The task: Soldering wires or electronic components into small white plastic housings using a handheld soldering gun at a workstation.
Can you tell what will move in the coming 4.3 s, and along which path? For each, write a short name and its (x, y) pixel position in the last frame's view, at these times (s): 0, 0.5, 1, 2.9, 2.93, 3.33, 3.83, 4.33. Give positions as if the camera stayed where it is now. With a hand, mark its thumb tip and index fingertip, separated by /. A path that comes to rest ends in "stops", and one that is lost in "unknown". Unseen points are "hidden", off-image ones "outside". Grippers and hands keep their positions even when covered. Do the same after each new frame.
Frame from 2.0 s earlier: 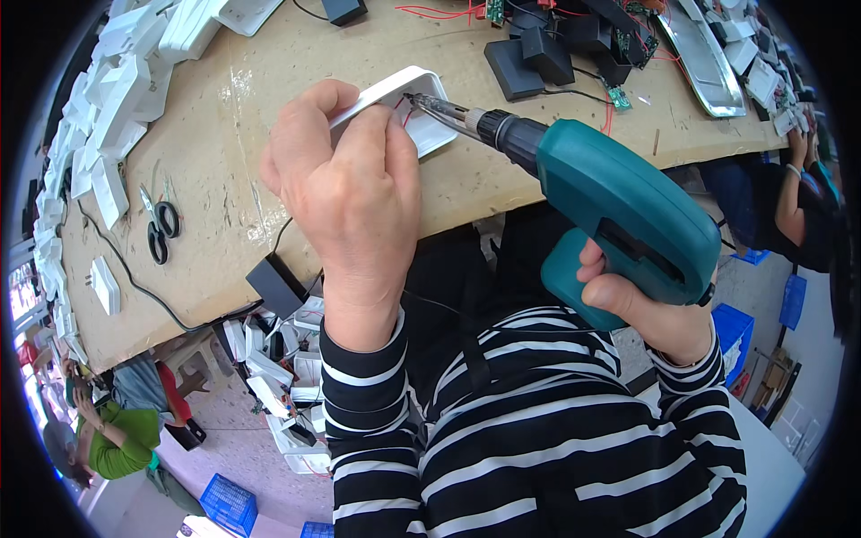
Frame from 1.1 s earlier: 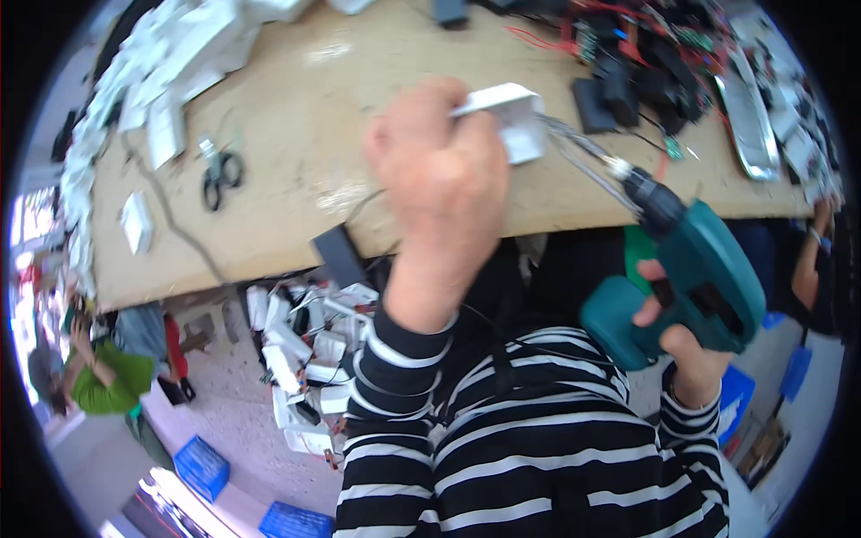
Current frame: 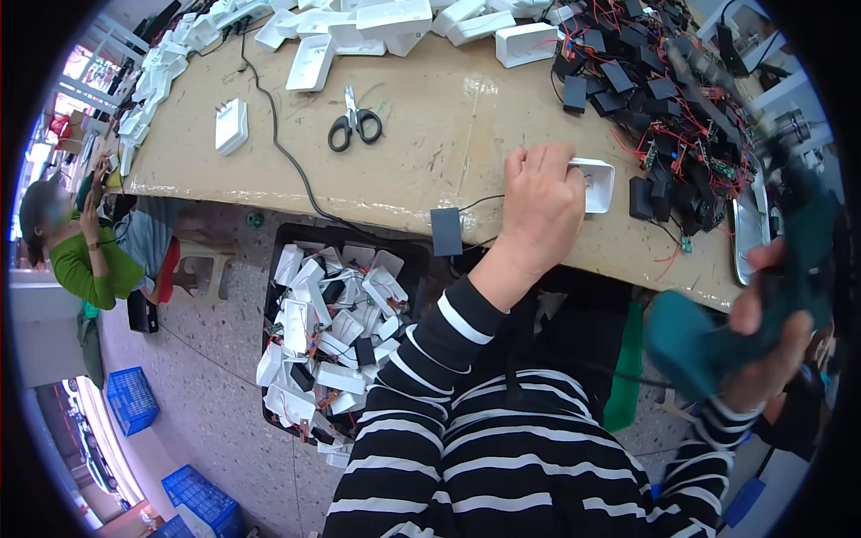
teal soldering gun: (794, 256) (751, 266) (741, 256) (726, 268) (726, 276) (734, 296) (732, 300) (735, 294)
white plastic housing: (581, 186) (577, 163) (307, 275) hidden hidden hidden hidden hidden
white plastic housing: (394, 17) hidden hidden (427, 68) (428, 73) (560, 176) (572, 166) (572, 166)
black box component with red wires: (574, 94) (574, 94) (574, 94) (574, 94) (574, 94) (574, 94) (574, 94) (549, 87)
left hand: (583, 188)/(578, 188) (558, 197)/(545, 141) (327, 305)/(276, 270) (410, 66)/(406, 43) (409, 72)/(407, 52) (535, 177)/(542, 152) (548, 83)/(538, 69) (551, 28)/(542, 36)
right hand: (810, 319)/(778, 239) (745, 312)/(724, 259) (736, 301)/(711, 247) (722, 303)/(701, 261) (721, 303)/(700, 261) (728, 328)/(706, 282) (726, 334)/(704, 286) (727, 325)/(706, 279)

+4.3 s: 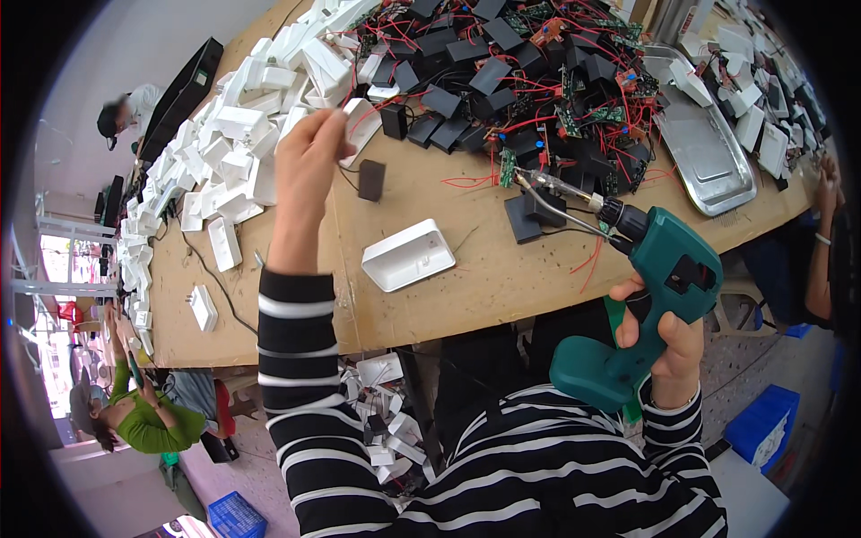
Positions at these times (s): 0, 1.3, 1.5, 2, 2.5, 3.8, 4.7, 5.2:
teal soldering gun: (675, 265) (515, 247) (505, 238) (522, 234) (605, 301) (579, 348) (571, 330) (572, 328)
white plastic housing: (408, 256) (408, 256) (408, 256) (408, 256) (427, 257) (433, 250) stops
black box component with red wires: (371, 179) (333, 319) (340, 318) (354, 319) stops
left hand: (341, 120)/(345, 129) (413, 304)/(421, 287) (426, 303)/(432, 288) (449, 294)/(446, 283) (434, 280)/(429, 274) (435, 264)/(428, 263) unknown
right hand: (668, 317)/(636, 262) (511, 270)/(480, 236) (500, 260)/(475, 230) (520, 257)/(494, 226) (577, 362)/(562, 282) (537, 390)/(558, 316) (532, 379)/(545, 321) (533, 381)/(548, 325)

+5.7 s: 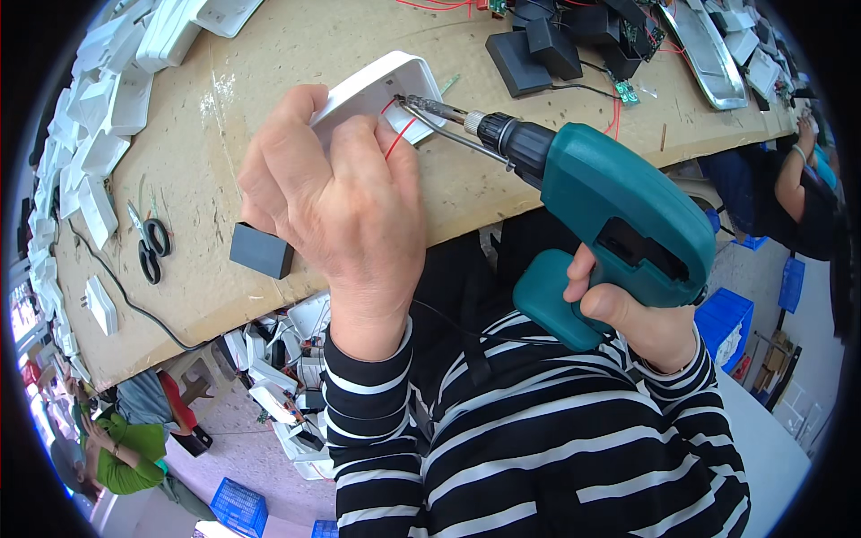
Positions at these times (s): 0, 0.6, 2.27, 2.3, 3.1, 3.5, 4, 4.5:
teal soldering gun: (627, 218) (630, 223) (679, 256) (679, 256) (652, 249) (639, 243) (634, 234) (628, 217)
white plastic housing: (381, 104) (381, 104) (363, 114) (363, 114) (382, 104) stops
right hand: (580, 304)/(584, 213) (585, 312)/(585, 191) (648, 340)/(629, 211) (648, 340)/(630, 210) (607, 337)/(598, 215) (586, 317)/(583, 227) (578, 312)/(577, 223) (570, 297)/(574, 216)

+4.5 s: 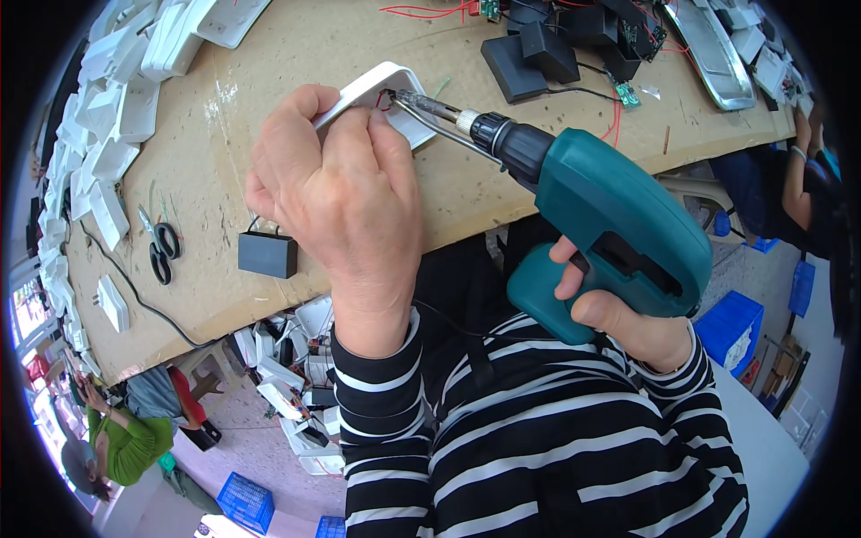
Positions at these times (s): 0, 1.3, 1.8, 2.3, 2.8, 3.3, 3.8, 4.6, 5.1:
teal soldering gun: (623, 225) (617, 224) (612, 223) (623, 233) (669, 268) (683, 258) (700, 253) (721, 238) (720, 221)
white plastic housing: (378, 110) (378, 110) (378, 110) (377, 111) (376, 111) (352, 117) (236, 382) hidden hidden
white plastic housing: (231, 17) (231, 17) (231, 17) (231, 17) (231, 17) (231, 17) (231, 17) (231, 17) (214, 28)
black box component with red wires: (268, 254) (267, 255) (267, 256) (266, 257) (265, 257) (247, 258) hidden hidden hidden
right hand: (561, 304)/(568, 223) (557, 310)/(568, 237) (552, 309)/(563, 235) (560, 319)/(572, 232) (610, 363)/(613, 223) (643, 338)/(638, 202) (662, 325)/(652, 205) (699, 322)/(669, 188) (709, 284)/(670, 173)

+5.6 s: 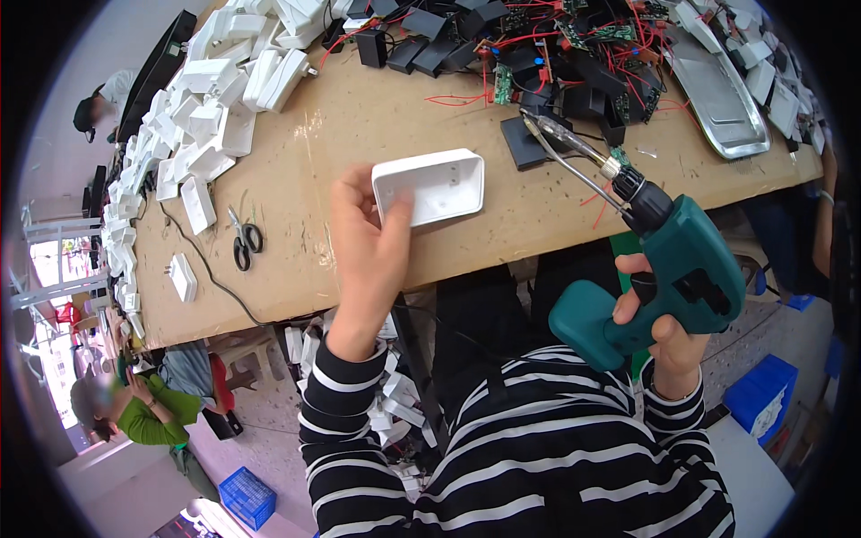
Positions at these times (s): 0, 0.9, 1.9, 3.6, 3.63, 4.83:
teal soldering gun: (689, 266) (695, 256) (632, 208) (641, 335) (641, 336) (613, 309)
black box component with red wires: hidden hidden (319, 268) (334, 267) stops
left hand: (400, 191)/(371, 169) (319, 15)/(331, 18) (427, 276)/(427, 266) (430, 210)/(424, 203) (430, 211)/(425, 203) (436, 202)/(430, 197)
right hand: (662, 326)/(656, 228) (670, 309)/(663, 218) (635, 256)/(578, 196) (603, 404)/(604, 305) (598, 404)/(599, 308) (562, 373)/(577, 290)

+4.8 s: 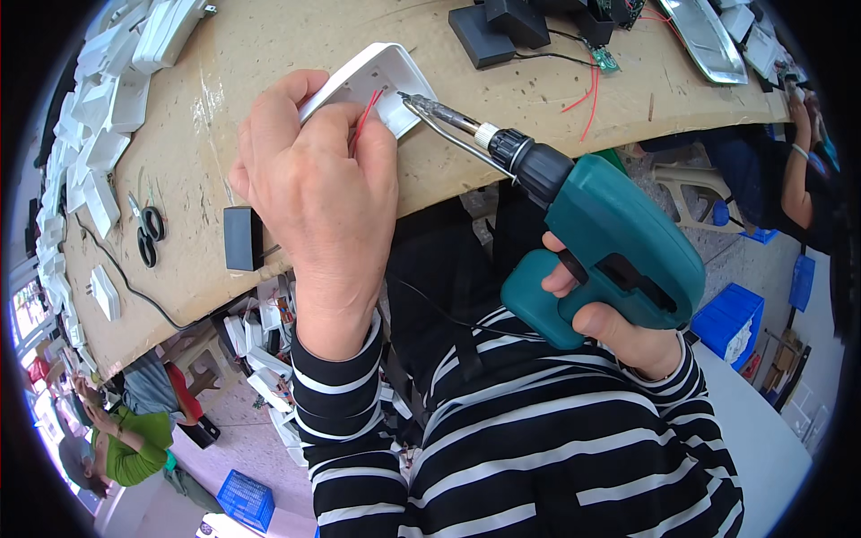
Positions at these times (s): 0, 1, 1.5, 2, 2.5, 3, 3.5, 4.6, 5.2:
teal soldering gun: (623, 242) (616, 209) (617, 207) (622, 206) (620, 209) (627, 213) (676, 242) (674, 232) (656, 234)
white plastic housing: (369, 94) (367, 95) (367, 95) (367, 94) (368, 94) (365, 95) (355, 108) stops
black box component with red wires: (242, 238) (242, 240) (242, 240) (243, 241) (243, 241) (242, 242) (240, 244) (240, 246) (241, 256)
right hand: (571, 332)/(568, 221) (565, 302)/(573, 182) (561, 300)/(572, 215) (571, 301)/(574, 204) (567, 306)/(574, 189) (578, 305)/(583, 189) (632, 328)/(619, 201) (639, 317)/(617, 201) (609, 341)/(597, 212)

